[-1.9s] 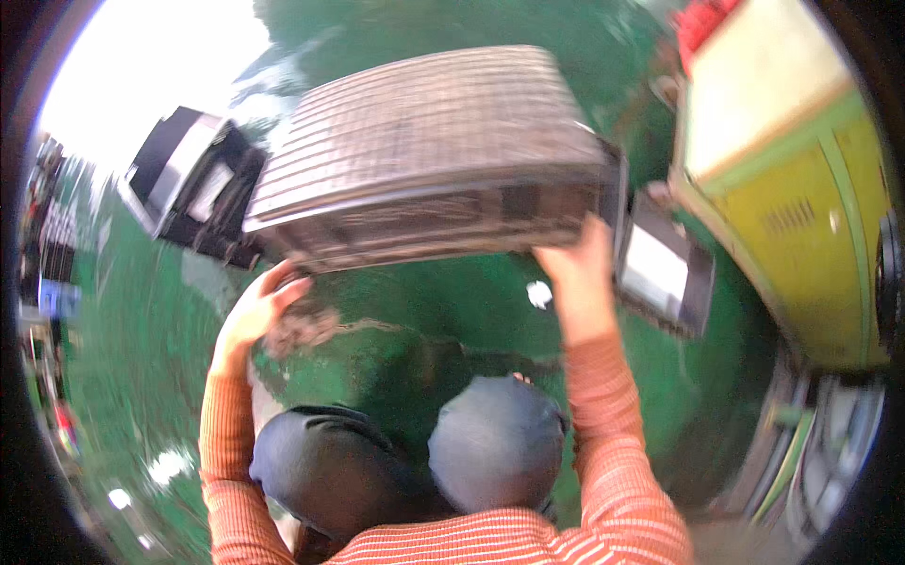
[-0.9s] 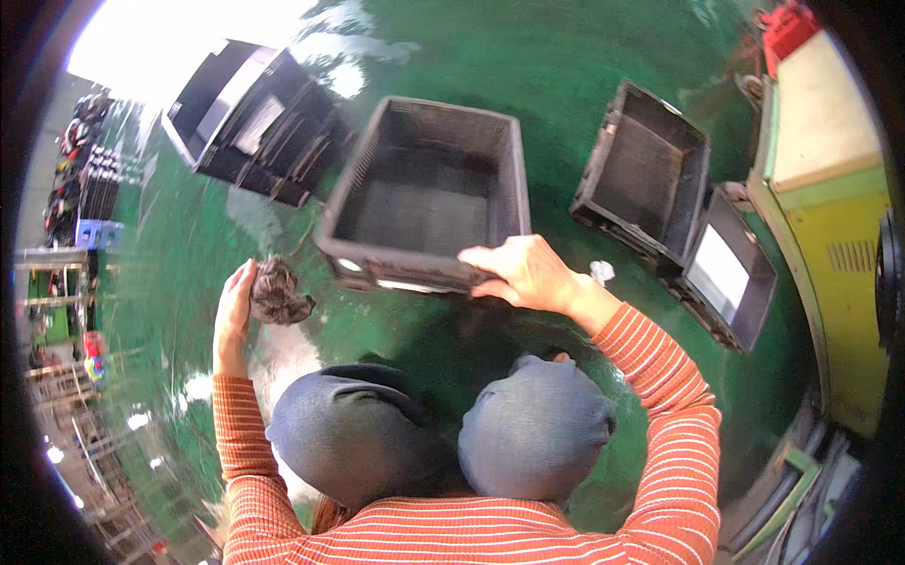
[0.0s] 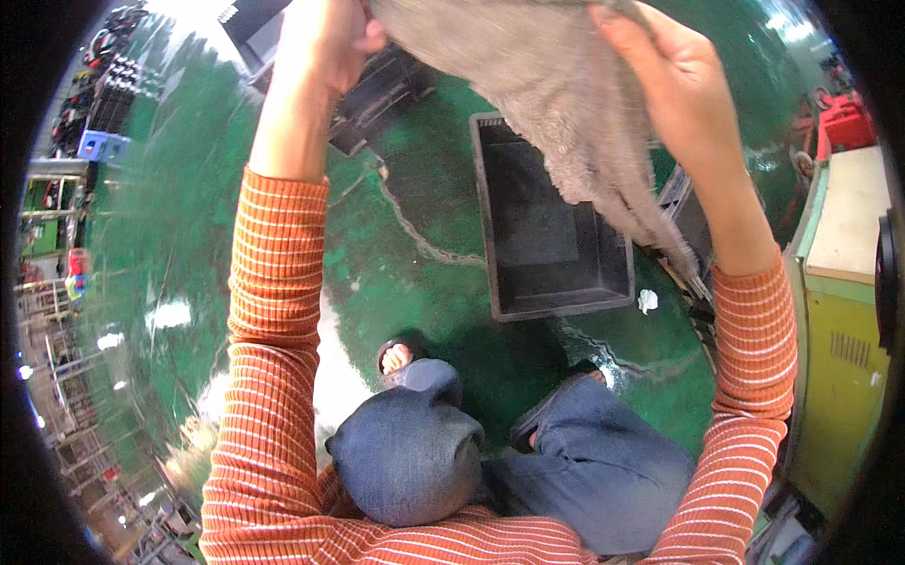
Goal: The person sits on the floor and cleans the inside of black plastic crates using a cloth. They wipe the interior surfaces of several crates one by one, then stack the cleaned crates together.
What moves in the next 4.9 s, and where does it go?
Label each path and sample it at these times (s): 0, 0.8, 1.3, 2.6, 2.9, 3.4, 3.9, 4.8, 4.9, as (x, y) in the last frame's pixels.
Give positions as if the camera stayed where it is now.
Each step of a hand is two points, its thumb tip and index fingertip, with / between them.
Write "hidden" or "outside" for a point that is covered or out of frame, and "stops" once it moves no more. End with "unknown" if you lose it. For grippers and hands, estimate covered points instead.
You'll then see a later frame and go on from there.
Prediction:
black plastic crate: (549, 233) (532, 199) (535, 200) (541, 198) (544, 199) (539, 204) (540, 198) (544, 209) (539, 202)
grey cleaning cloth: (544, 85) (492, 203) (547, 180) (552, 184) (554, 190) (514, 214) (526, 246) (542, 248) (578, 239)
left hand: outside (483, 160)/(495, 134) (484, 171)/(492, 143) (486, 172)/(492, 144) (487, 170)/(493, 144) (486, 159)/(493, 142) (485, 159)/(492, 144) (482, 161)/(486, 145) (463, 174)/(461, 155)
right hand: (601, 23)/(582, 12) (498, 219)/(491, 194) (544, 210)/(548, 195) (526, 169)/(529, 156) (521, 167)/(525, 164) (488, 242)/(479, 238) (479, 239)/(469, 230) (543, 270)/(527, 250) (581, 246)/(569, 230)

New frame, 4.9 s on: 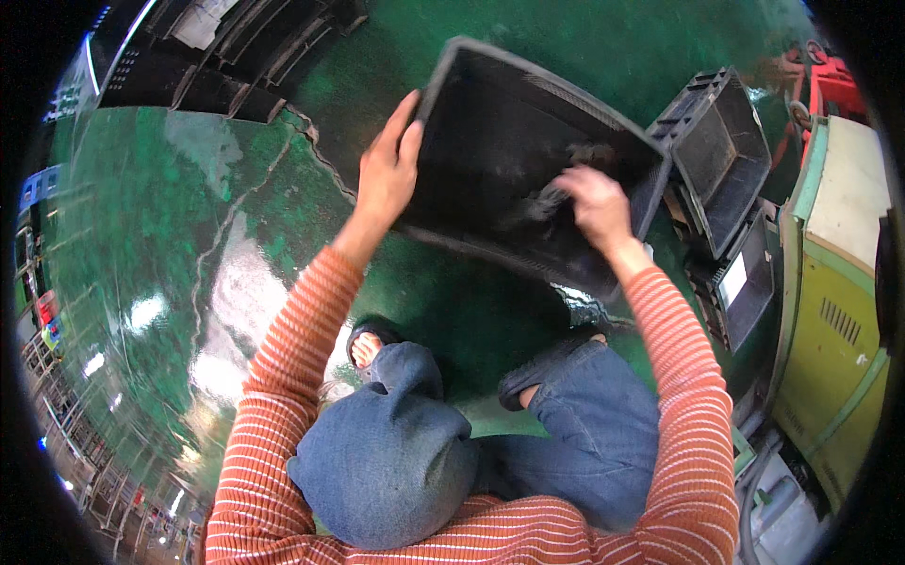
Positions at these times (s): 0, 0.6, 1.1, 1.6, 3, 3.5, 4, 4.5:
black plastic crate: (526, 167) (483, 139) (472, 135) (474, 131) (479, 135) (481, 132) (480, 131) (475, 123)
grey cleaning cloth: (563, 186) (440, 121) (492, 102) (526, 64) (527, 93) (506, 128) (515, 137) (523, 101)
left hand: (412, 127)/(407, 100) (363, 126)/(347, 106) (357, 127)/(352, 115) (394, 100)/(384, 87) (395, 97)/(385, 87) (394, 97)/(380, 92) (395, 99)/(381, 95) (395, 101)/(380, 100)
right hand: (568, 198)/(553, 180) (434, 156)/(426, 129) (476, 139)/(479, 110) (504, 83)/(506, 53) (477, 115)/(497, 83) (474, 165)/(471, 148) (533, 62)/(541, 54) (514, 61)/(528, 46)

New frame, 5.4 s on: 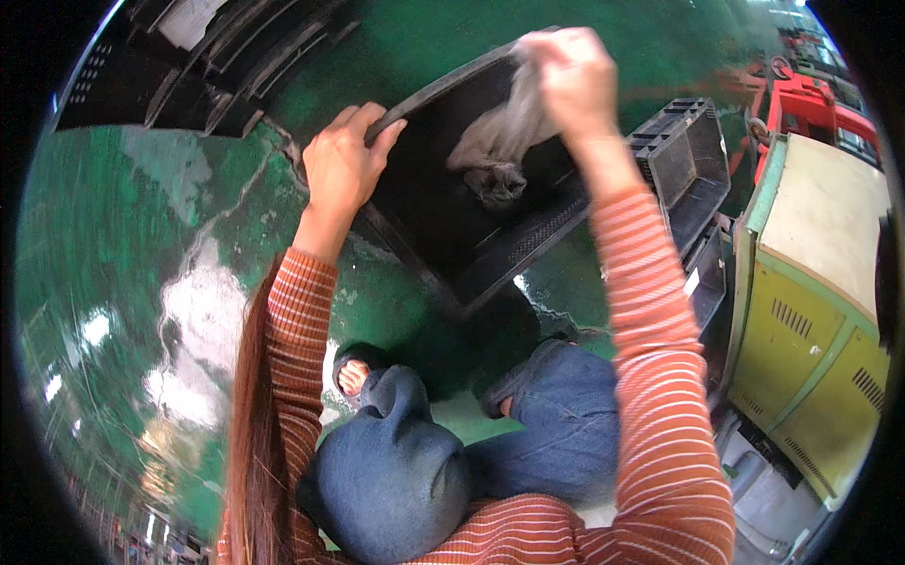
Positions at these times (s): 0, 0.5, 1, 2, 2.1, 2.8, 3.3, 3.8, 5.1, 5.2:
black plastic crate: (488, 177) (490, 174) (483, 186) (497, 201) (499, 200) (506, 222) (511, 223) (490, 209) (499, 223) (503, 220)
grey cleaning cloth: (502, 141) (516, 148) (463, 200) (399, 288) (390, 281) (608, 138) (621, 115) (606, 116) (433, 333) (441, 330)
left hand: (399, 124)/(379, 119) (400, 123)/(374, 121) (403, 122)/(373, 122) (362, 166)/(381, 160) (363, 167)/(383, 163) (391, 180)/(380, 162) (388, 176)/(379, 162) (362, 178)/(362, 168) (405, 181)/(386, 152) (409, 178)/(389, 149)
right hand: (534, 61)/(523, 61) (567, 168)/(568, 171) (469, 211)/(468, 206) (400, 292)/(403, 280) (391, 280)/(397, 266) (607, 118)/(611, 124) (601, 120)/(605, 114) (603, 132)/(607, 117) (415, 297)/(421, 292) (417, 289)/(420, 282)

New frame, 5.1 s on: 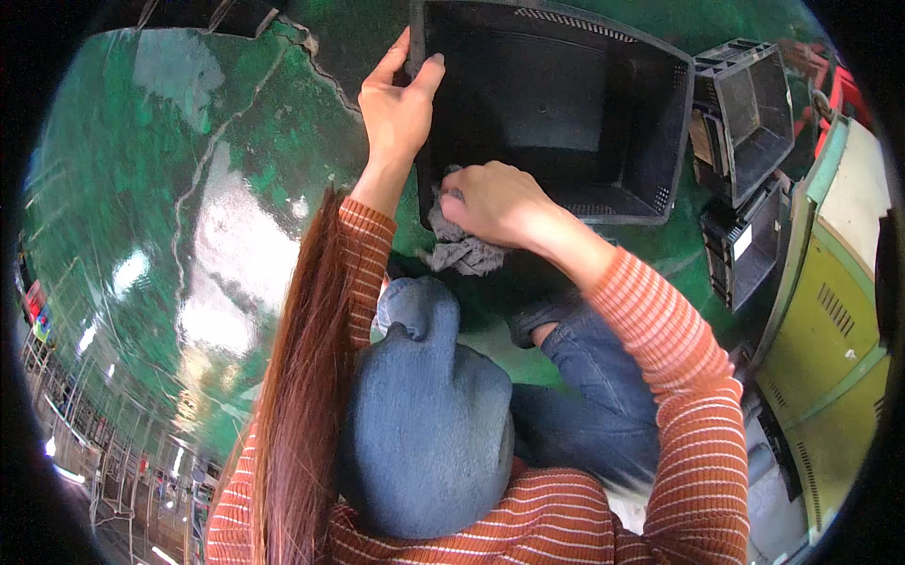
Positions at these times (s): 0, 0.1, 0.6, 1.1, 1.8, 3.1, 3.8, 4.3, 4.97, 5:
black plastic crate: (549, 116) (554, 114) (555, 119) (551, 135) (558, 132) (564, 140) (479, 115) (491, 105) (503, 119) (502, 120)
grey cleaning cloth: (464, 240) (475, 239) (456, 221) (439, 180) (452, 170) (475, 69) (576, 5) (599, 69) (598, 167) (597, 174)
left hand: (438, 61)/(417, 34) (444, 58)/(421, 32) (416, 43)/(413, 36) (415, 47)/(430, 65) (424, 54)/(438, 57) (438, 47)/(441, 41) (387, 116)/(353, 66) (396, 99)/(356, 45) (407, 95)/(368, 44) (406, 94)/(367, 44)
right hand: (446, 195)/(455, 193) (450, 189)/(455, 183) (438, 170)/(448, 173) (439, 171)/(432, 145) (460, 171)/(459, 160) (474, 39)/(470, 39) (542, 40)/(544, 34) (559, 103)/(565, 102) (549, 189)/(554, 189) (538, 192)/(543, 192)

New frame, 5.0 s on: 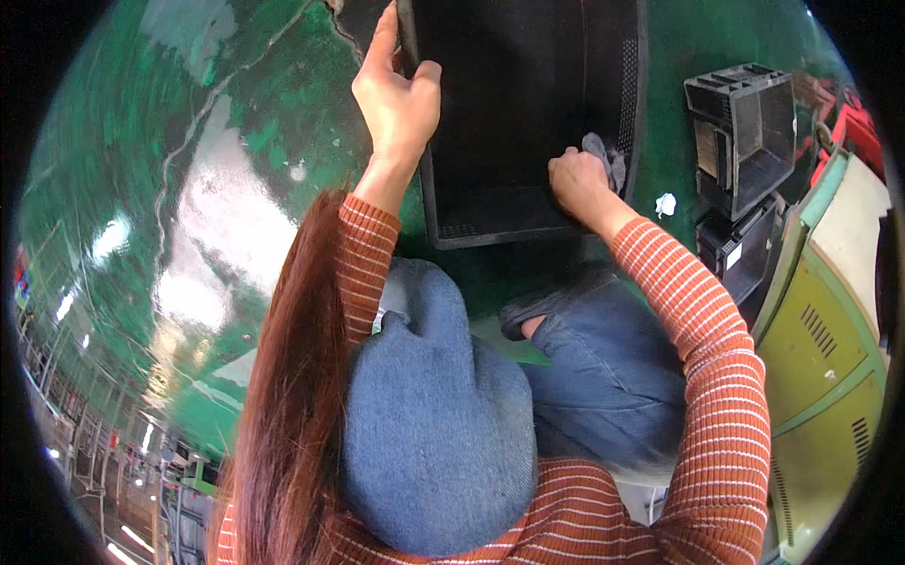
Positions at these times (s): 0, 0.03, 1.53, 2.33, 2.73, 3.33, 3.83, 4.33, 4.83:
black plastic crate: (526, 99) (524, 100) (507, 99) (521, 77) (529, 70) (529, 75) (535, 70) outside outside
grey cleaning cloth: (604, 161) (603, 167) (432, 44) (559, 108) (567, 103) (488, 9) (532, 20) (676, 183) (647, 181)
left hand: (430, 63)/(398, 6) (430, 62)/(397, 6) (415, 38)/(391, 12) (442, 19)/outside (433, 34)/outside (426, 43)/outside (438, 46)/outside outside (687, 145)/(670, 162)
right hand: (553, 178)/(557, 178) (542, 180)/(547, 180) (413, 87)/(415, 75) (558, 176)/(559, 172) (563, 170)/(566, 169) (497, 52)/(469, 18) (538, 65)/(510, 29) (694, 189)/(687, 145) (763, 253)/(765, 238)

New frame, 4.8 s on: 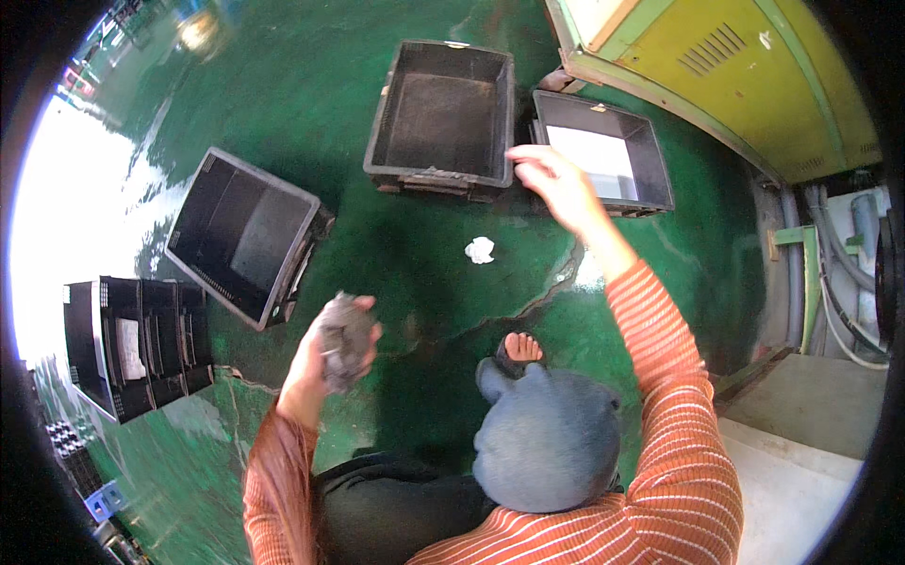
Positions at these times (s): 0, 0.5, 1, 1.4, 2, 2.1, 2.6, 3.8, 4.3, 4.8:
black plastic crate: (247, 237) (247, 237) (247, 237) (247, 237) (247, 237) (247, 237) (226, 243) (81, 398) (74, 389) (81, 389)
grey cleaning cloth: (344, 339) (294, 332) (234, 371) (238, 409) (301, 509) (307, 514) (278, 494) (172, 386) (175, 394) (177, 394)
white liner sheet: (594, 162) (570, 213) (613, 174) (553, 28) (252, 229) (251, 238) (242, 242) stops
left hand: (326, 301)/(359, 298) (269, 322)/(294, 301) (210, 341)/(229, 329) (209, 397)/(227, 380) (279, 512)/(286, 492) (284, 513)/(291, 491) (252, 487)/(267, 476) (153, 379)/(145, 389) stops
right hand: (522, 180)/(513, 167) (541, 251)/(540, 202) (644, 185)/(635, 176) (545, 91)/(534, 76) (285, 234)/(280, 230) (288, 243)/(280, 233) (309, 287)/(284, 273) (102, 390)/(85, 387) (89, 383)/(72, 377) (92, 383)/(75, 381)

